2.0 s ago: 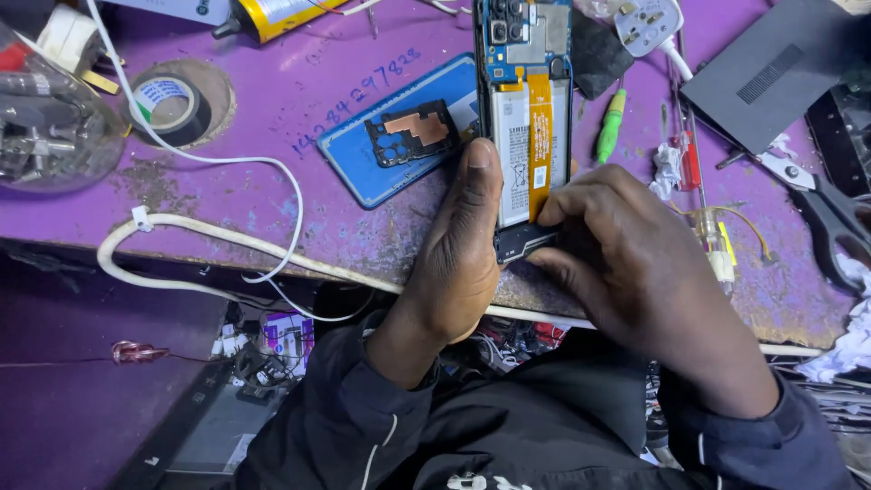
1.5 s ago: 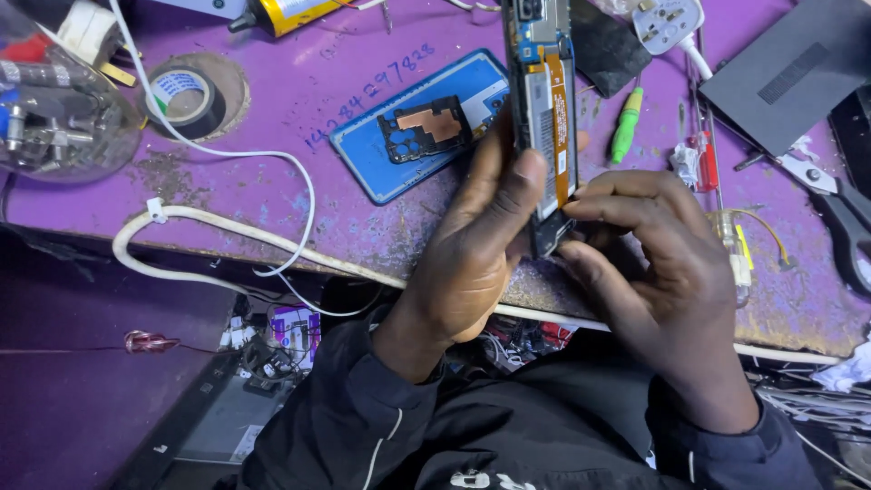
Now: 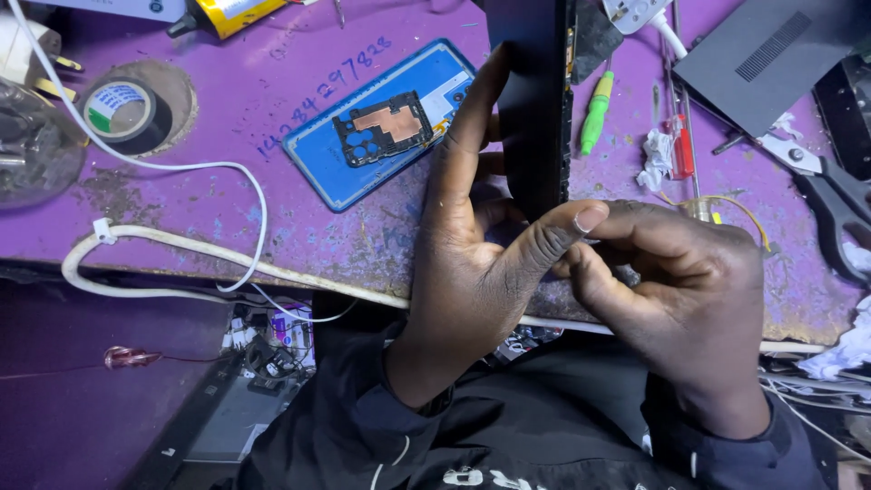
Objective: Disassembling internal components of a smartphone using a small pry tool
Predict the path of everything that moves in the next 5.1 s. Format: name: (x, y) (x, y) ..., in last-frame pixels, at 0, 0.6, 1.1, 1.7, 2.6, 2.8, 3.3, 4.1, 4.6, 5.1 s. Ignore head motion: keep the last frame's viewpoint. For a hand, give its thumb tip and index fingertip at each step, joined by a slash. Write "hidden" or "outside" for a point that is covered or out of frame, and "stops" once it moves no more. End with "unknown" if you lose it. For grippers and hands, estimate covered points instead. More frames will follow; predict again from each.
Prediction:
opened smartphone with exposed battery: (538, 95) (535, 99) (530, 100) (543, 98) (477, 93) (468, 93) (449, 98) (438, 104) (441, 109) (446, 113)
small black plastic speaker cover: hidden hidden hidden hidden (580, 199) (592, 193) (603, 191) (595, 193) (602, 203) (604, 208)
left hand: (595, 204)/(500, 58) (595, 196)/(489, 59) (590, 195)/(489, 54) (604, 191)/(490, 65) (517, 156)/(471, 73) (500, 154)/(469, 74) (448, 146)/(462, 84) (414, 138)/(448, 71) (412, 137)/(452, 76) (410, 137)/(459, 80)
right hand: (571, 248)/(579, 231) (566, 225)/(585, 229) (568, 243)/(573, 225) (582, 211)/(590, 237) (602, 214)/(583, 194) (625, 205)/(605, 185) (630, 208)/(641, 187) (641, 205)/(639, 197) (661, 201)/(645, 198) (661, 199)/(640, 192)

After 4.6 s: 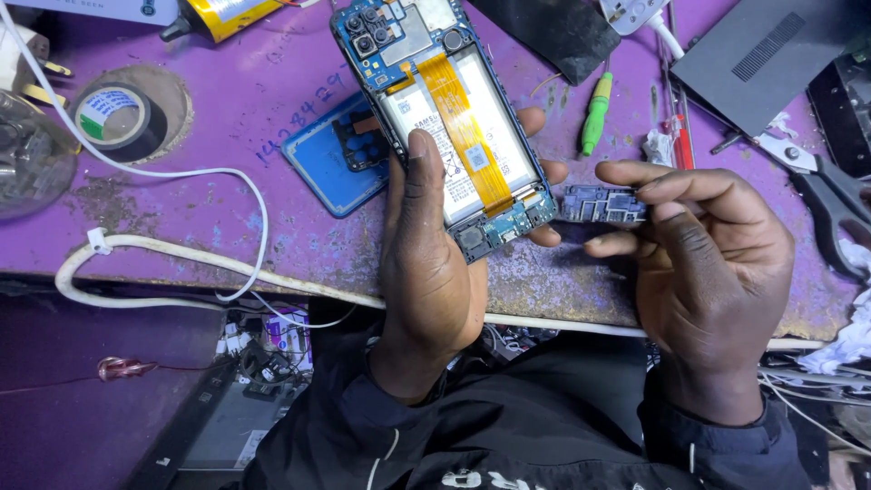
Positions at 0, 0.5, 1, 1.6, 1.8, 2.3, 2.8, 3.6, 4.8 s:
opened smartphone with exposed battery: (444, 112) (448, 115) (437, 111) (423, 112) (312, 90) (149, 79) (191, 73) (389, 90) (434, 95)
small black plastic speaker cover: (606, 204) (609, 209) (608, 206) (607, 204) (600, 196) (479, 165) (421, 107) (359, 129) (359, 129)
left hand: (416, 140)/(453, 78) (414, 141)/(460, 82) (415, 139)/(451, 77) (408, 143)/(442, 80) (249, 136)/(351, 48) (114, 141)/(214, 47) (128, 115)/(254, 44) (332, 116)/(402, 51) (376, 143)/(461, 88)
right hand: (663, 200)/(647, 198) (663, 199)/(642, 192) (631, 219)/(633, 190) (612, 224)/(632, 192) (606, 224)/(624, 191) (496, 203)/(498, 153) (402, 136)/(383, 113) (503, 165)/(496, 141) (527, 176)/(515, 149)

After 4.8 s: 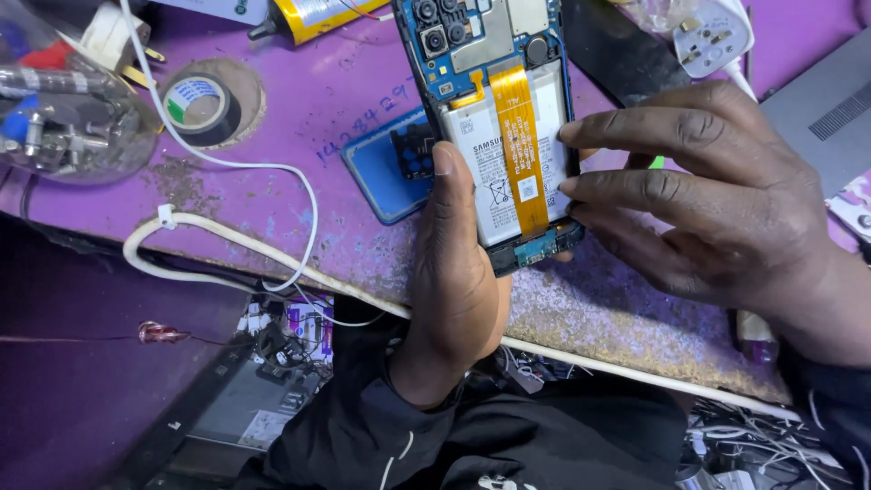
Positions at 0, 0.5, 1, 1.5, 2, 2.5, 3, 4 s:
opened smartphone with exposed battery: (499, 120) (498, 121) (573, 125) (587, 130) (612, 139) (589, 137) (547, 136) (506, 138)
left hand: (439, 160)/(525, 114) (442, 161)/(521, 107) (589, 209)/(580, 139) (600, 224)/(588, 149) (612, 233)/(604, 148) (641, 241)/(602, 154) (554, 178)/(559, 116) (521, 161)/(528, 108)
right hand: (582, 210)/(573, 182) (575, 208)/(572, 180) (607, 156)/(621, 93) (610, 152)/(633, 92) (633, 144)/(661, 99) (657, 140)/(680, 121) (647, 144)/(675, 125) (589, 246)/(578, 223)

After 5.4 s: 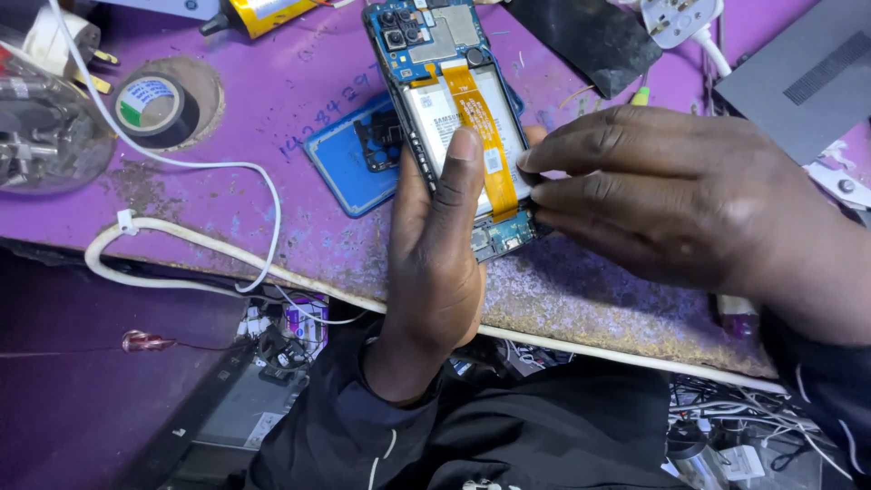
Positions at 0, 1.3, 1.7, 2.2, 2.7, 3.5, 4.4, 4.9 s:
opened smartphone with exposed battery: (456, 120) (455, 114) (453, 114) (458, 114) (452, 111) (448, 115) (438, 110) (434, 112)
left hand: (465, 143)/(479, 90) (468, 145)/(473, 89) (470, 146)/(472, 89) (521, 182)/(477, 102) (530, 203)/(478, 106) (530, 193)/(470, 105) (519, 190)/(463, 93) (500, 164)/(462, 92)
right hand: (545, 226)/(540, 200) (543, 200)/(532, 182) (544, 196)/(533, 172) (544, 198)/(538, 172) (548, 208)/(536, 186) (550, 225)/(537, 189) (554, 195)/(544, 178) (536, 233)/(524, 198)

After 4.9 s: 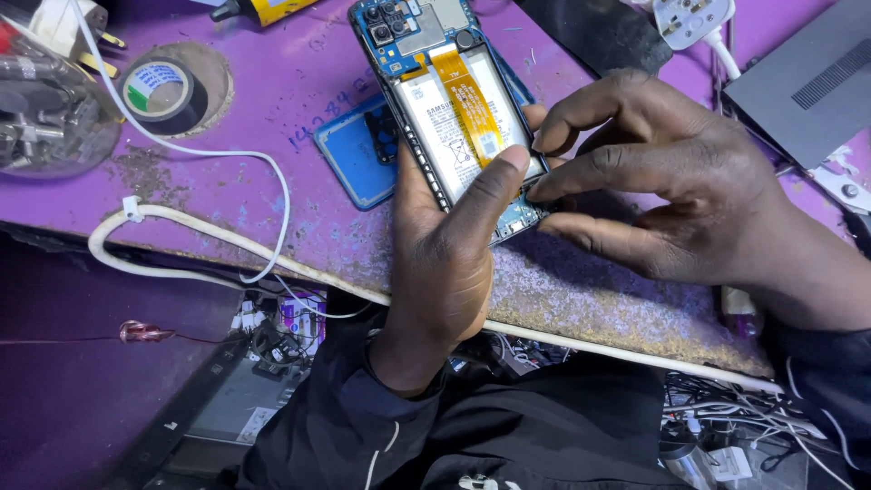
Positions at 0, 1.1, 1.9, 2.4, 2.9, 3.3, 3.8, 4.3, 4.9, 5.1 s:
opened smartphone with exposed battery: (449, 103) (457, 99) (477, 101) (475, 102) (478, 104) (466, 95) (462, 96) (463, 99) (441, 98) (455, 101)
left hand: (514, 157)/(476, 85) (513, 149)/(492, 90) (526, 154)/(506, 91) (523, 149)/(507, 92) (524, 146)/(513, 94) (495, 135)/(488, 74) (491, 136)/(500, 85) (490, 138)/(495, 87) (478, 136)/(473, 76) (495, 142)/(486, 89)
right hand: (548, 227)/(537, 193) (533, 249)/(514, 199) (532, 250)/(518, 191) (536, 246)/(526, 209) (543, 246)/(524, 210) (543, 261)/(546, 191) (557, 220)/(566, 168) (565, 199)/(566, 191) (546, 231)/(541, 176) (543, 227)/(550, 188)

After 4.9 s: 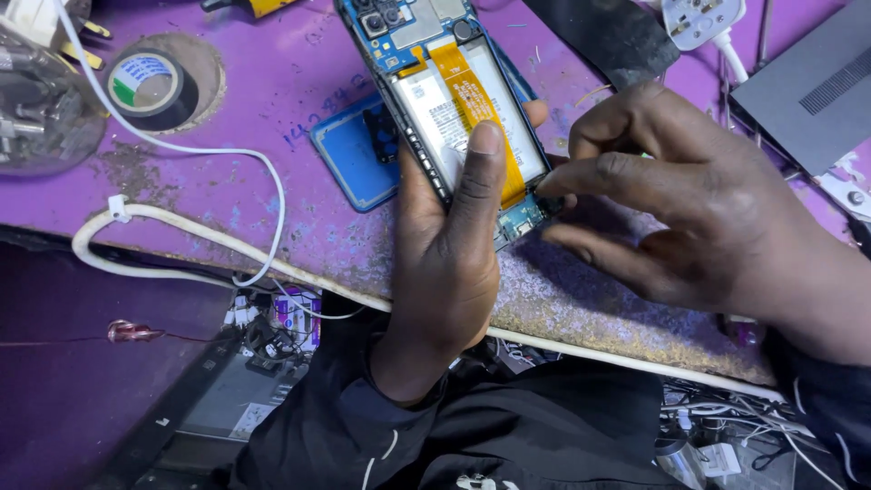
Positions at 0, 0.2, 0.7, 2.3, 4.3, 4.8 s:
opened smartphone with exposed battery: (445, 98) (460, 101) (448, 101) (454, 95) (460, 82) (468, 74)
left hand: (485, 140)/(478, 75) (502, 146)/(492, 88) (494, 141)/(485, 83) (482, 135)/(486, 74) (564, 227)/(482, 100) (569, 224)/(491, 95)
right hand: (551, 238)/(547, 180) (547, 233)/(556, 192) (547, 225)/(542, 188) (567, 230)/(571, 164) unknown

